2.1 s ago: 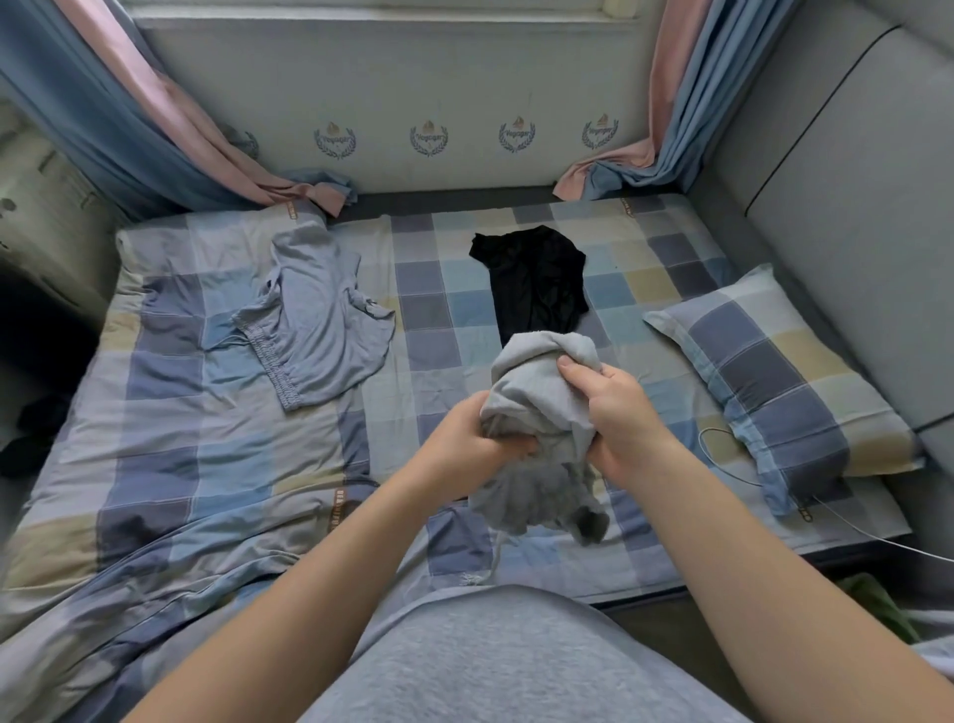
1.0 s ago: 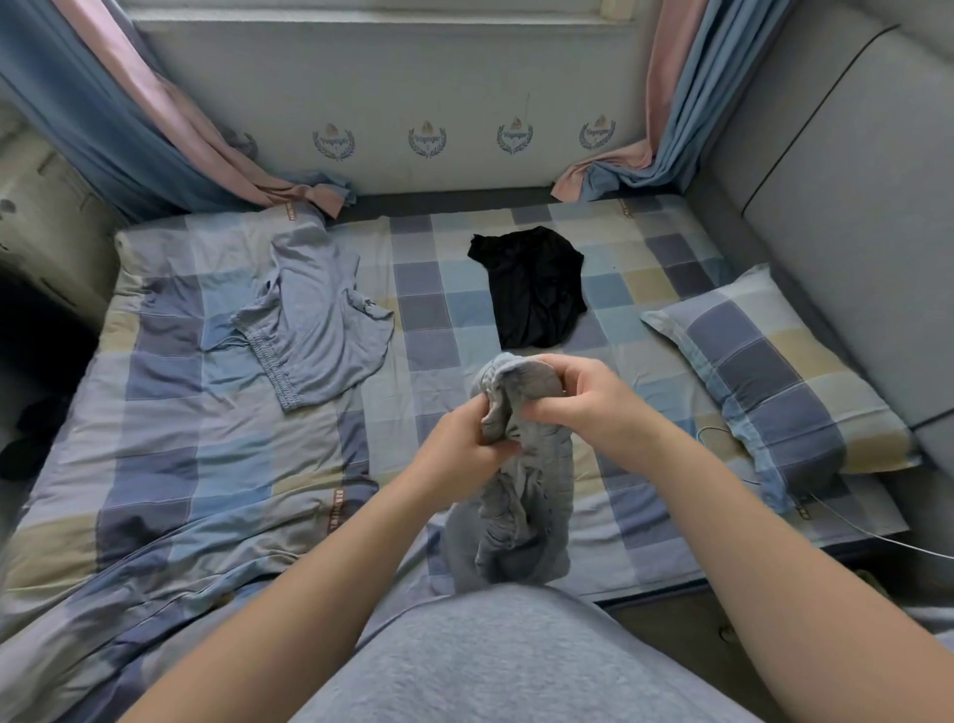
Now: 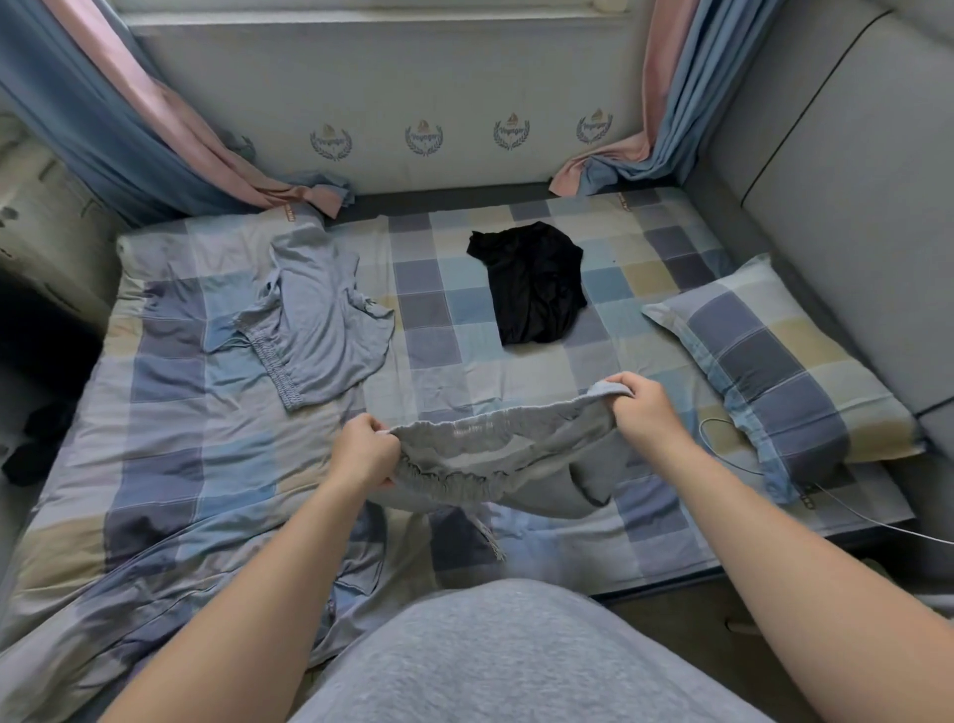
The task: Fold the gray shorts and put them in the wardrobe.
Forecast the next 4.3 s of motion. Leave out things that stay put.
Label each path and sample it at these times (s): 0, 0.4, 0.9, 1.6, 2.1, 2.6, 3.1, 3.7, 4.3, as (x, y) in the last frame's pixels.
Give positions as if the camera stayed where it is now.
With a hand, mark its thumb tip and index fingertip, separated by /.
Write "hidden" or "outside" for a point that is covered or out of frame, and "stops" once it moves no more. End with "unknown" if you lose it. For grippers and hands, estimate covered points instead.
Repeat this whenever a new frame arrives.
gray drawstring shorts: (504, 459) (500, 483) (481, 494) (484, 502) (484, 502) (481, 485) (475, 465) (488, 448) (478, 411)
left hand: (378, 443)/(386, 442) (336, 468)/(335, 463) (304, 496)/(320, 507) (342, 531)/(349, 532) (303, 507)/(311, 490) (343, 473)/(344, 456) (315, 433)/(318, 455) (391, 381)/(422, 390) (484, 399)/(472, 370)
right hand: (611, 402)/(594, 399) (667, 416)/(645, 403) (647, 446)/(639, 443) (634, 444)/(632, 432) (656, 451)/(641, 438) (619, 429)/(612, 413) (634, 398)/(644, 408) (551, 360)/(551, 372) (515, 369)/(491, 366)

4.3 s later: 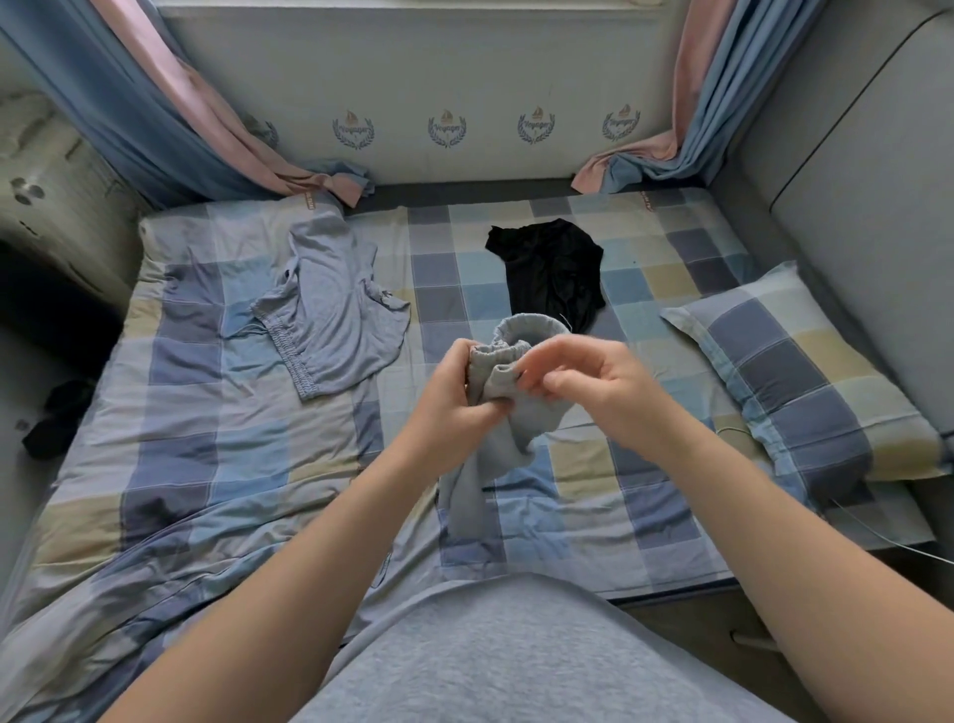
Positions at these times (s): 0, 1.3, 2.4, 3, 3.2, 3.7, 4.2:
gray drawstring shorts: (504, 417) (565, 351) (553, 557) (550, 519) (544, 518) (537, 518) (545, 576)
left hand: (511, 405)/(499, 375) (504, 327)/(507, 306) (526, 680)/(526, 673) (509, 508)/(509, 501) (505, 484)/(491, 475) (515, 519)/(488, 531) (510, 550)/(491, 558)
right hand: (545, 377)/(521, 373) (597, 329)/(608, 301) (610, 675)/(612, 657) (572, 502)/(578, 496) (563, 472)/(581, 465) (556, 514)/(577, 519) (573, 555)/(570, 569)

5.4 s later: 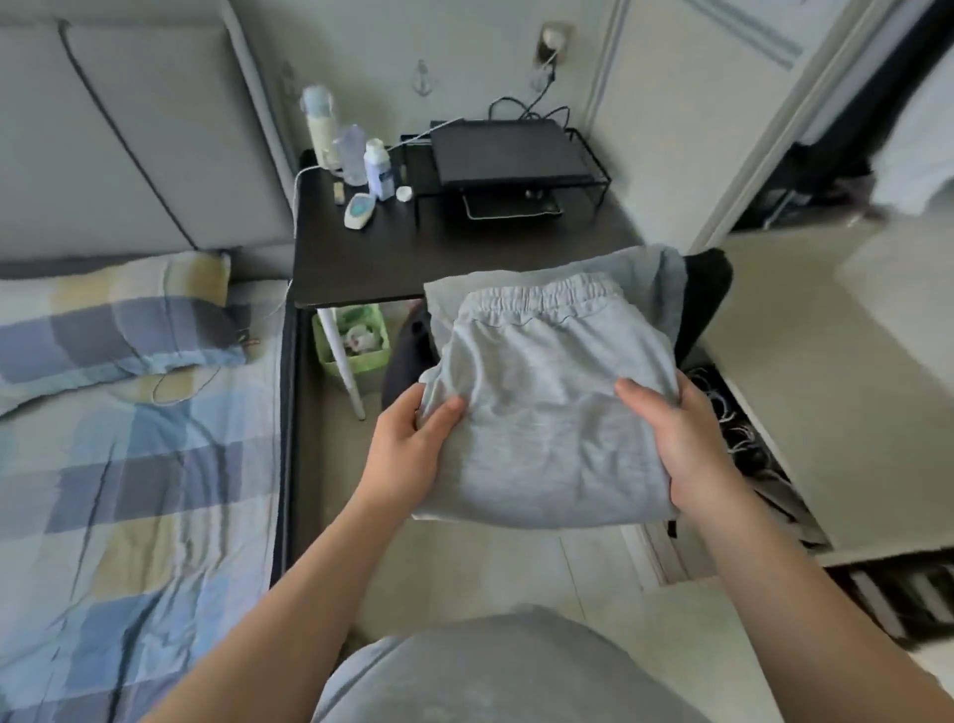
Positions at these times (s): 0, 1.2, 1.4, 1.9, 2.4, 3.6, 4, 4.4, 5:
gray drawstring shorts: (546, 405) (877, 379) (879, 406) (858, 438) (887, 451) (951, 446) (951, 446) (951, 446) hidden
left hand: (459, 400)/(459, 412) (845, 330)/(842, 333) (855, 360)/(854, 363) (817, 423)/(845, 415) (858, 442)/(878, 435) (779, 429)/(796, 418) (785, 404)/(799, 385) (717, 423)/(716, 390) (468, 475)/(435, 435)
right hand: (617, 384)/(618, 364) (933, 403)/(947, 402) (931, 439)/(942, 445) (860, 466)/(919, 473) (875, 457)/(907, 470) (824, 457)/(849, 471) (821, 441)/(845, 443) (778, 439)/(783, 422) (514, 465)/(503, 421)

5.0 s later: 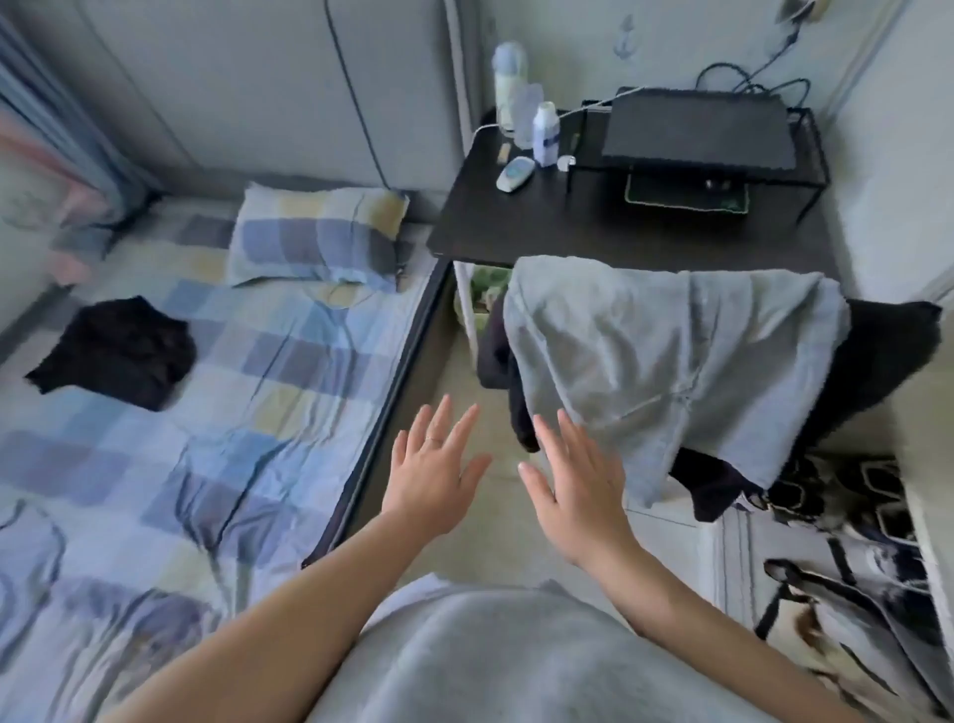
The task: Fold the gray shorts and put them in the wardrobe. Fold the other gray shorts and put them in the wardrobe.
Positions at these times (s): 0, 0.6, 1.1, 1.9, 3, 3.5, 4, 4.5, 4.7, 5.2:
gray elastic-waist shorts: (25, 574) (25, 574) (25, 574) (25, 574) outside outside (153, 512) (169, 407) (116, 409) outside
left hand: (483, 451)/(471, 402) (48, 560)/(19, 532) outside outside outside (83, 538)/(77, 549) (188, 474)/(181, 484) (87, 410)/(80, 432) (37, 417)/(44, 422) outside
right hand: (525, 460)/(537, 414) (108, 519)/(110, 471) outside outside (28, 517)/(30, 505) (97, 525)/(91, 526) (193, 465)/(194, 470) (108, 367)/(128, 370) (48, 350)/(87, 353) outside

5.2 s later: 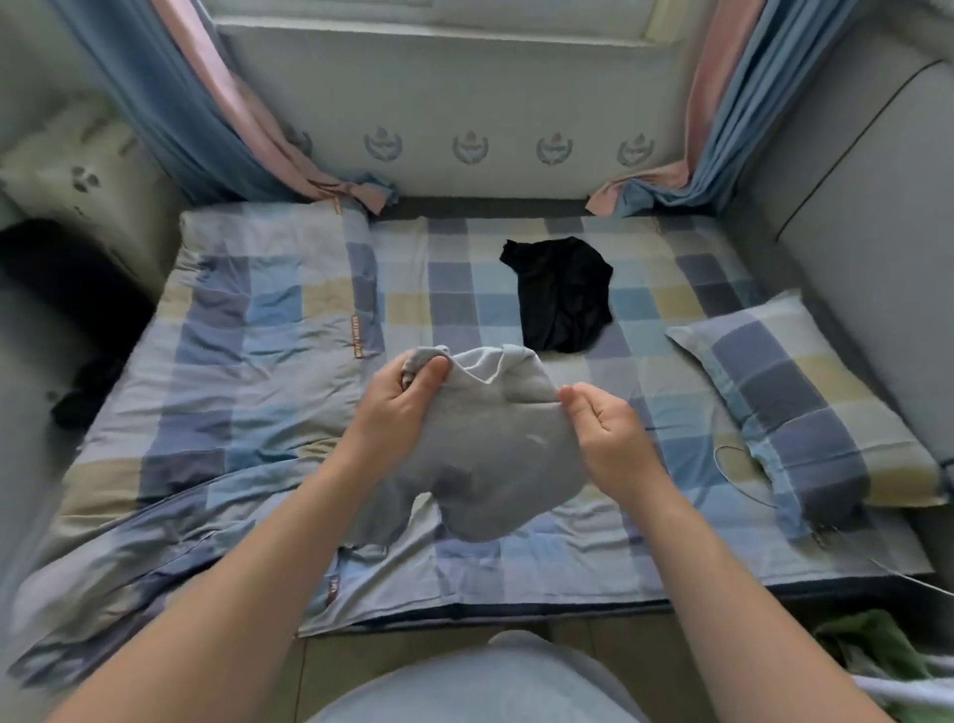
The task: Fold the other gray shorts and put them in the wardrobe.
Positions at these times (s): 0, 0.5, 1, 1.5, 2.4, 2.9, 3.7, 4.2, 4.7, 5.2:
gray elastic-waist shorts: (480, 447) (536, 421) (578, 385) (611, 347) (591, 384) (633, 402) (565, 443) (557, 449) (560, 474) (557, 455)
left hand: (441, 358)/(452, 372) (539, 302)/(546, 339) (507, 316)/(499, 310) (641, 391)/(620, 373) (592, 319)/(582, 317) (623, 389)/(609, 377) (557, 373)/(568, 369) (433, 467)/(448, 458) (440, 498)/(446, 488) (453, 446)/(450, 432)
right hand: (564, 385)/(568, 428) (562, 404)/(553, 384) (600, 322)/(613, 337) (635, 261)/(623, 256) (607, 375)/(597, 382) (635, 316)/(608, 330) (600, 361)/(594, 367) (649, 377)/(645, 380) (664, 412)/(654, 408) (654, 400)/(646, 385)

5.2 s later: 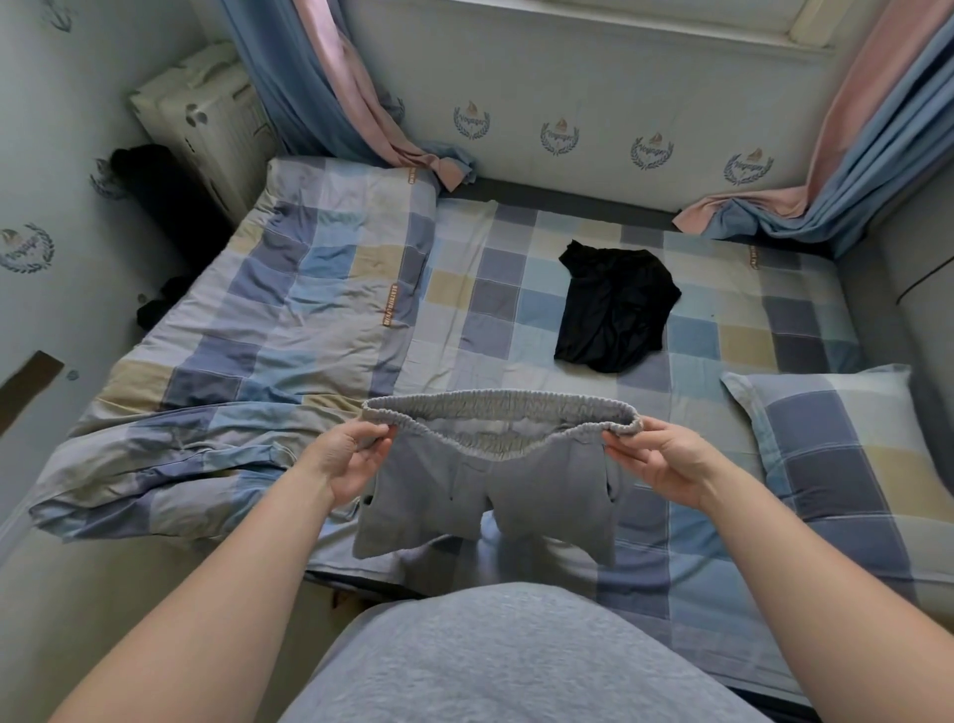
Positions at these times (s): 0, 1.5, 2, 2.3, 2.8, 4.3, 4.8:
gray elastic-waist shorts: (495, 474) (512, 449) (513, 461) (517, 488) (542, 439) (495, 546) (496, 530)
left hand: (386, 434)/(385, 419) (509, 420)/(516, 392) (492, 421)/(506, 402) (473, 417)/(493, 403) (474, 396)/(494, 378) (447, 575)/(453, 571) (465, 508)/(454, 495)
right hand: (619, 446)/(616, 427) (542, 420)/(521, 411) (584, 413)/(589, 385) (556, 469)/(537, 456) (570, 416)/(576, 389) (506, 598)/(512, 602) (533, 520)/(551, 518)

